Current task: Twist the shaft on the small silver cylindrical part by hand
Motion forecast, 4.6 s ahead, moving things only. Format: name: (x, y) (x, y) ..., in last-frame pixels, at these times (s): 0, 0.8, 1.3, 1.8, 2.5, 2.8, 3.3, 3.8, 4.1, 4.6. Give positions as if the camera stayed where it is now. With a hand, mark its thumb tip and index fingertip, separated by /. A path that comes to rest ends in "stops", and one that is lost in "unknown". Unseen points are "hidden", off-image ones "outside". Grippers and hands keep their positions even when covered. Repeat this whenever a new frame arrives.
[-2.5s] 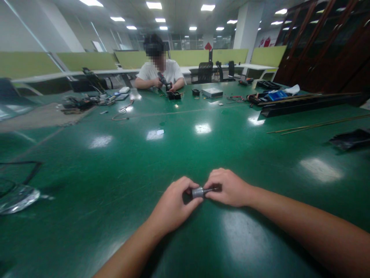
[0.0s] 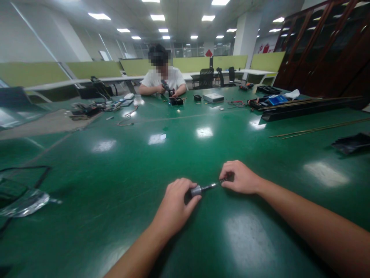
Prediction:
right hand: (223, 184)/(223, 182) (208, 196)/(205, 192) (213, 200)/(207, 188) (213, 195)/(208, 186) (212, 197)/(207, 190) (213, 196)/(208, 189) (210, 197)/(206, 191) (209, 195)/(206, 192) (210, 194)/(207, 192) (212, 194)/(209, 192)

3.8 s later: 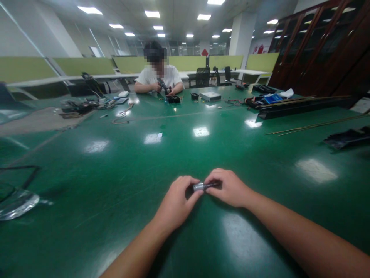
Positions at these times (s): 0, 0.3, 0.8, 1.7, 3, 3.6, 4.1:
right hand: (208, 190)/(205, 187) (209, 189)/(207, 188) (212, 189)/(208, 187) (216, 187)/(214, 186) (213, 188)/(212, 186) (208, 197)/(206, 190) (209, 193)/(207, 189)

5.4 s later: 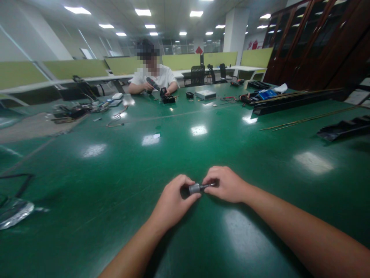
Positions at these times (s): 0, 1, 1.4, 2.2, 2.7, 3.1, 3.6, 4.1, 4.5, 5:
right hand: (206, 190)/(203, 187) (209, 189)/(207, 187) (212, 188)/(209, 187) (218, 186)/(217, 183) (201, 191)/(199, 187) (204, 192)/(202, 188) (204, 192)/(202, 189) (204, 192)/(203, 190) (205, 191)/(204, 189) (209, 191)/(206, 189)

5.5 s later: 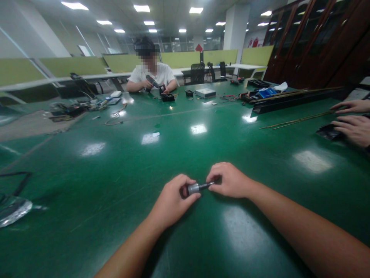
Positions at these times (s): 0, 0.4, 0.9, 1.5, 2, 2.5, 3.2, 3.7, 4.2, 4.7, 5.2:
right hand: (211, 188)/(208, 186) (213, 187)/(210, 186) (216, 186)/(213, 184) (218, 185)/(216, 182) (202, 191)/(200, 188) (203, 194)/(199, 187) (203, 192)/(202, 189) (203, 191)/(202, 189) (205, 191)/(204, 189) (206, 191)/(204, 188) (210, 190)/(208, 188)

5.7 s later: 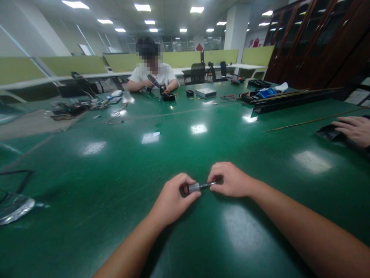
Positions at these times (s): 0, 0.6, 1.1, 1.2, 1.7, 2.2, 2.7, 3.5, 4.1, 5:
right hand: (212, 188)/(210, 186) (215, 187)/(213, 186) (220, 185)/(218, 182) (219, 185)/(217, 182) (210, 188)/(210, 186) (201, 193)/(201, 188) (204, 194)/(200, 187) (203, 191)/(202, 188) stops

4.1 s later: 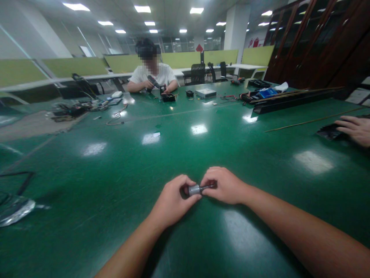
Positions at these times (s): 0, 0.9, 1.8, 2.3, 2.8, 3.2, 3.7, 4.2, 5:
right hand: (203, 193)/(203, 190) (206, 192)/(205, 190) (213, 190)/(211, 188) (218, 188)/(216, 184) (205, 192)/(205, 188) (202, 193)/(200, 188) (205, 193)/(201, 188) (204, 193)/(202, 190) (206, 192)/(205, 191)

